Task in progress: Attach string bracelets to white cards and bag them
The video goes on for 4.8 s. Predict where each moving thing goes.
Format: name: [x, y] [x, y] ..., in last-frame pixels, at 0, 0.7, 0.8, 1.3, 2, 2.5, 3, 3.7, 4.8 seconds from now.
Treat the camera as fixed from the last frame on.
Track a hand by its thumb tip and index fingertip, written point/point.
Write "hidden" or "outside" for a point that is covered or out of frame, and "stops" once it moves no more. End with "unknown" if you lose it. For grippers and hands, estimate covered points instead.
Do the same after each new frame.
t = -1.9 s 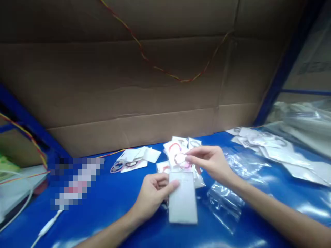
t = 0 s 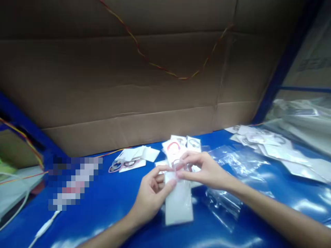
white card in clear bag: [178, 197] [181, 200] [181, 200] [181, 199] [181, 196] [180, 191] [179, 187] [177, 188] [176, 187]
pink string bracelet: [179, 170] [180, 175] [180, 175] [181, 179] [181, 189] [180, 186] [179, 182] [177, 183] [176, 180]
left hand: [177, 181]/[174, 172] [178, 185]/[177, 177] [178, 184]/[177, 176] [178, 183]/[177, 175] [177, 184]/[175, 175] [175, 179]/[172, 162] [173, 178]/[168, 157] [174, 178]/[173, 167] [170, 169]/[170, 179]
right hand: [178, 177]/[175, 172] [180, 173]/[178, 171] [180, 172]/[177, 166] [180, 175]/[177, 173] [182, 176]/[179, 178] [181, 164]/[177, 150] [183, 167]/[175, 160] [180, 169]/[177, 167] [178, 169]/[183, 174]

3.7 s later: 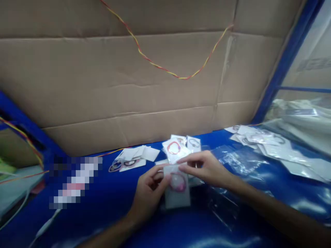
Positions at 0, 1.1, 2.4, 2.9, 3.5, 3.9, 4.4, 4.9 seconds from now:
white card in clear bag: [177, 187] [177, 186] [180, 147] [175, 149] stops
pink string bracelet: [177, 183] [176, 179] [180, 142] [178, 145] stops
white card with hang slot: hidden hidden hidden [136, 154] [166, 163] [172, 163] [195, 152] [169, 206]
left hand: [174, 177]/[173, 166] [170, 168]/[170, 179] [136, 158]/[134, 150] [131, 153]/[135, 152] [154, 180]/[169, 171] [159, 190]/[175, 183] [156, 181]/[166, 170] [171, 185]/[170, 195]
right hand: [180, 168]/[177, 166] [179, 168]/[183, 173] [187, 143]/[187, 141] [199, 130]/[196, 140] [195, 143]/[188, 141] [181, 159]/[178, 156] [202, 149]/[195, 135] [215, 211]/[204, 191]

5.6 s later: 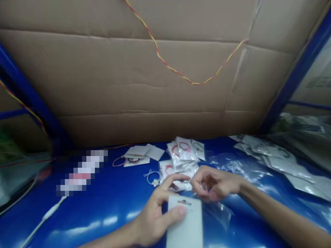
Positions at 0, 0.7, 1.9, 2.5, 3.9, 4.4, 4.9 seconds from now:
white card with hang slot: [185, 224] [191, 195] [200, 167] [199, 169] [190, 182] [182, 193] [180, 207]
clear plastic bag: [213, 207] [186, 203] [182, 214] [180, 216] [180, 212] [179, 206] [180, 205]
left hand: [186, 209]/[188, 218] [182, 187]/[185, 206] [186, 187]/[177, 167] [186, 186]/[184, 185] [185, 182]/[185, 185] [183, 178]/[181, 179] [182, 180]/[180, 180]
right hand: [211, 204]/[208, 196] [195, 174]/[198, 176] [210, 165]/[211, 169] [205, 167]/[205, 164] [193, 173]/[190, 161] [191, 175]/[185, 168] [189, 181]/[186, 181]

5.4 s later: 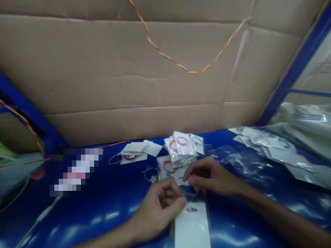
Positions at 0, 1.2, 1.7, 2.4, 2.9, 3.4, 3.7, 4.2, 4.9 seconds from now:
white card with hang slot: [191, 226] [188, 216] [185, 211] [190, 217] [191, 218] stops
clear plastic bag: [192, 218] [188, 211] [185, 207] [190, 212] stops
pale string bracelet with charm: [151, 174] [175, 154] [181, 172] [182, 180] [183, 180] [183, 180] [186, 184] [184, 188] [186, 189]
left hand: [191, 202]/[181, 204] [182, 182]/[177, 185] [180, 176]/[176, 174] [188, 194]/[185, 183] [190, 195]/[185, 184] [188, 194]/[175, 166] [186, 192]/[173, 165] [184, 197]/[174, 168] [185, 199]/[176, 172]
right hand: [186, 183]/[185, 184] [179, 151]/[171, 147] [188, 178]/[180, 163] [187, 183]/[177, 181] [186, 185]/[178, 175] [184, 183]/[183, 177] [192, 207]/[180, 184] [190, 190]/[185, 189] [186, 187]/[182, 187]

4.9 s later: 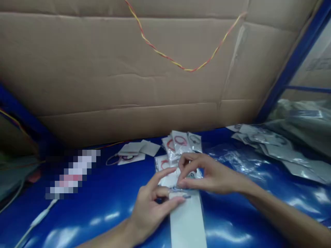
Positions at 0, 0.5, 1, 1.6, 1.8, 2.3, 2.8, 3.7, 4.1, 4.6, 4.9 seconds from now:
white card with hang slot: [187, 220] [185, 223] [185, 222] [173, 220] [170, 219] [171, 218] [170, 217] [178, 201] [179, 206] [183, 204] [186, 204]
clear plastic bag: [187, 214] [185, 218] [185, 216] [174, 215] [171, 213] [172, 213] [171, 211] [178, 197] [179, 202] [183, 202] [186, 203]
pale string bracelet with charm: [182, 189] [190, 192] hidden hidden hidden hidden hidden hidden hidden hidden hidden
right hand: [182, 187]/[179, 187] [189, 194]/[187, 191] [191, 212]/[183, 194] [190, 212]/[178, 198] [187, 203]/[179, 188] [186, 206]/[177, 190] [186, 212]/[177, 191] [180, 171]/[177, 154] [179, 176]/[176, 173] [183, 166]/[178, 176] [183, 185]/[184, 185]

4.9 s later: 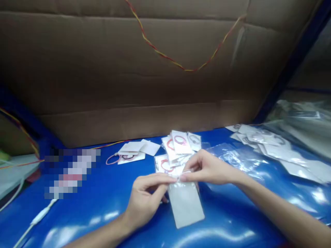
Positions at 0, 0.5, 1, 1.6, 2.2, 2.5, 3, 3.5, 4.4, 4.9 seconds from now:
white card with hang slot: [186, 201] [185, 200] [185, 200] [196, 193] [188, 166] [201, 129] [191, 130] [185, 155] [195, 152] [195, 152]
clear plastic bag: [186, 200] [185, 199] [185, 200] [195, 192] [188, 165] [200, 129] [191, 130] [185, 155] [195, 152] [195, 152]
left hand: [170, 182]/[177, 183] [174, 180]/[173, 175] [180, 186]/[177, 190] [178, 182]/[173, 201] [172, 171]/[176, 172] [177, 180]/[179, 180] [182, 194]/[182, 199] [174, 184]/[177, 182] [174, 184]/[176, 161] [174, 183]/[176, 161]
right hand: [183, 183]/[184, 184] [183, 182]/[184, 182] [181, 191]/[187, 188] [194, 171]/[201, 179] [197, 163]/[197, 163] [206, 131]/[202, 123] [201, 135]/[198, 133] [183, 171]/[177, 157] [211, 141]/[210, 138] [216, 153]/[213, 146]

